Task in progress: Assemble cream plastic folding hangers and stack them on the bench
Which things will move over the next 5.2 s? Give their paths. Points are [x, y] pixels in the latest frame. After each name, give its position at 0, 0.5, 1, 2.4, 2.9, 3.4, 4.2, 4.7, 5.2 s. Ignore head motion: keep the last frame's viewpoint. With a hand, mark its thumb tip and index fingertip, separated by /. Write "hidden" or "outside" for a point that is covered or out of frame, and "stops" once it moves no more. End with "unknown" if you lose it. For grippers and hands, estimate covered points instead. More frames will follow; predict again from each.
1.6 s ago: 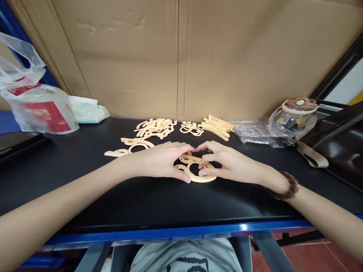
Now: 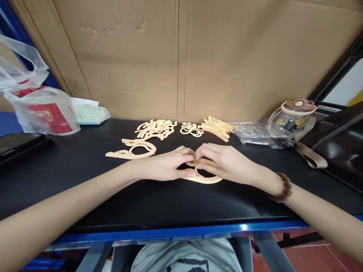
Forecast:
cream plastic folding hanger: [200, 172] [201, 171] [168, 146] [136, 148] stops
notched cream hanger end piece: hidden hidden hidden hidden hidden hidden hidden [163, 141] [201, 158]
notched cream hanger end piece: hidden hidden hidden hidden hidden hidden [162, 139] [169, 143] [204, 164]
left hand: [197, 174]/[202, 170] [199, 175]/[205, 164] [168, 160]/[172, 140] [130, 156]/[150, 145] [138, 155]/[150, 137] [166, 137]/[151, 136] unknown
right hand: [200, 169]/[198, 163] [210, 184]/[207, 164] [206, 167]/[205, 143] [203, 172]/[198, 162] [202, 172]/[198, 162] [203, 172]/[198, 162] [203, 171]/[198, 162] [202, 171]/[198, 162] [216, 140]/[214, 140]

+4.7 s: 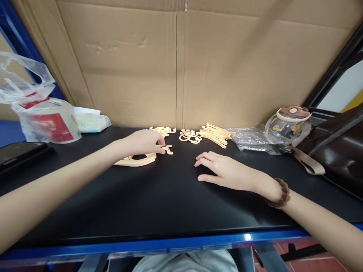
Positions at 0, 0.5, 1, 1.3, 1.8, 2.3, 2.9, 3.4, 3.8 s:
curved cream hanger arm: hidden hidden hidden hidden [227, 153] [206, 167] stops
curved cream hanger arm: hidden hidden hidden hidden [228, 157] [204, 171] stops
notched cream hanger end piece: [162, 148] [199, 165] [205, 185] [208, 190] [206, 187] [202, 192] stops
notched cream hanger end piece: [167, 150] [202, 172] [213, 184] [216, 189] [213, 184] [207, 184] stops
left hand: [165, 150]/[164, 148] [199, 167]/[201, 169] [204, 182]/[212, 184] [210, 197]/[215, 188] [202, 187]/[220, 183] [187, 166]/[200, 164] [190, 167]/[198, 165] stops
right hand: [200, 179]/[196, 169] [213, 147]/[212, 147] [223, 147]/[226, 150] [220, 147]/[223, 150] [236, 160]/[234, 159] [208, 159]/[209, 158] [198, 140]/[199, 141] [198, 135]/[199, 137] [198, 133]/[198, 132]

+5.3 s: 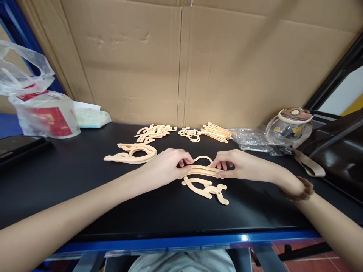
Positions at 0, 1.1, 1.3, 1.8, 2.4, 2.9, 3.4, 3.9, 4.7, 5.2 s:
cream plastic hanger hook: [203, 157] [202, 157] [201, 157] [195, 153] [221, 140] [216, 144] [220, 141] [224, 136] [226, 133] [221, 138]
curved cream hanger arm: [202, 168] [202, 168] [202, 168] [202, 168] [203, 169] [201, 162] [200, 152] [197, 146] [195, 150] [191, 154]
left hand: [192, 169]/[193, 168] [186, 157]/[187, 164] [182, 158]/[191, 162] [188, 156]/[185, 159] [201, 169]/[202, 167] [195, 167]/[195, 169] [187, 158]/[191, 152] [186, 152]/[189, 163] [192, 144]/[189, 137] [197, 144]/[187, 141]
right hand: [215, 176]/[212, 171] [212, 173]/[216, 171] [212, 165]/[208, 162] [214, 156]/[205, 151] [214, 145]/[210, 144] [213, 147]/[212, 151] [216, 142]/[216, 146] [221, 137]/[220, 143] [221, 135]/[221, 140] [216, 142]/[214, 142]

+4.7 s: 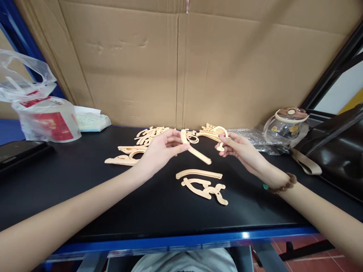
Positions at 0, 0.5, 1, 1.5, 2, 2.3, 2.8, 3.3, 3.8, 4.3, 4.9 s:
cream plastic hanger hook: [224, 134] [219, 139] [215, 142] [211, 144] [206, 149] [205, 150] [204, 155] [207, 157] [210, 155] [213, 151] [202, 136]
curved cream hanger arm: [194, 151] [189, 155] [190, 160] [182, 163] [183, 167] [184, 167] [185, 168] [184, 170] [181, 169] [176, 166] [176, 157]
left hand: [191, 145]/[188, 139] [195, 146]/[186, 142] [200, 162]/[195, 167] [199, 162]/[195, 168] [208, 176]/[189, 179] [209, 175]/[191, 178] [209, 176]/[201, 174] [209, 183]/[202, 177] [206, 181]/[194, 179] [199, 172]/[190, 169] [188, 146]/[181, 154]
right hand: [219, 136]/[219, 141] [214, 143]/[213, 143] [211, 150]/[208, 145] [210, 154]/[205, 148] [206, 159]/[201, 147] [205, 160]/[199, 149] [204, 163]/[198, 154] [205, 168]/[200, 157] [204, 166]/[203, 154] [202, 162]/[206, 155] [207, 165]/[204, 168]

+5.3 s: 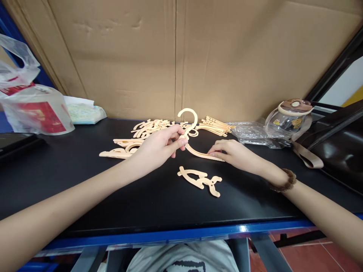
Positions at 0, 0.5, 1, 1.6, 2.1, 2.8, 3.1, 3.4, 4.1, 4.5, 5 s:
cream plastic hanger hook: [193, 116] [183, 120] [181, 127] [193, 133] [193, 133] [193, 133] [191, 133] [199, 122] [228, 119] [240, 125] [235, 127]
curved cream hanger arm: [173, 143] [162, 156] [158, 160] [165, 166] [169, 165] [173, 162] [172, 162] [185, 146] [200, 148] [207, 143] [205, 147]
curved cream hanger arm: [202, 155] [203, 152] [203, 149] [203, 153] [204, 154] [200, 158] [199, 158] [211, 144] [259, 155] [265, 160] [272, 165]
notched cream hanger end piece: [197, 183] [197, 183] [197, 183] [197, 183] [197, 183] [197, 183] [197, 183] [197, 183] [197, 183] [198, 184] [198, 171]
left hand: [188, 139]/[185, 143] [184, 137]/[190, 137] [181, 138]/[186, 140] [190, 145]/[198, 148] [193, 146]/[196, 149] [192, 146]/[197, 148] [191, 146]/[196, 150] [184, 146]/[188, 147] [193, 150]/[197, 148] [205, 182]/[204, 170] [194, 165]/[203, 170]
right hand: [211, 153]/[208, 157] [206, 153]/[204, 151] [207, 152]/[205, 153] [204, 157]/[199, 156] [205, 156]/[205, 157] [202, 160]/[205, 164] [201, 157]/[206, 164] [212, 143]/[216, 153] [205, 153]/[201, 143] [211, 146]/[206, 146] [207, 151]/[203, 149]

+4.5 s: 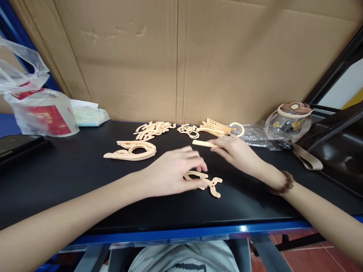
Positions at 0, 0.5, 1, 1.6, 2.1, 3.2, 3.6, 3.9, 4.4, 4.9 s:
cream plastic hanger hook: [240, 127] [235, 129] [231, 131] [229, 130] [224, 136] [219, 141] [218, 142] [200, 155] [198, 160] [192, 154]
curved cream hanger arm: [208, 144] [206, 149] [205, 150] [204, 154] [203, 156] [202, 155] [200, 157] [190, 166] [193, 170] [183, 163]
curved cream hanger arm: [264, 161] [271, 167] [266, 166] [260, 165] hidden hidden hidden [205, 155] [199, 159] [200, 158]
notched cream hanger end piece: [199, 184] [199, 172] [183, 147] [183, 154] [184, 156] [192, 141] hidden hidden hidden hidden
left hand: [206, 182]/[205, 171] [195, 166]/[204, 171] [191, 147]/[182, 155] [195, 157]/[182, 163] [194, 160]/[181, 162] [185, 150]/[192, 157] [187, 158]/[198, 159] [178, 152]/[188, 160] [190, 158]/[194, 155] [184, 156]/[185, 152]
right hand: [211, 148]/[207, 147] [208, 152]/[204, 151] [207, 155]/[203, 153] [208, 158]/[204, 159] [206, 159]/[202, 161] [212, 158]/[215, 150] [210, 156]/[212, 142] [210, 157]/[208, 147] [207, 162]/[197, 156] [205, 163]/[200, 159]

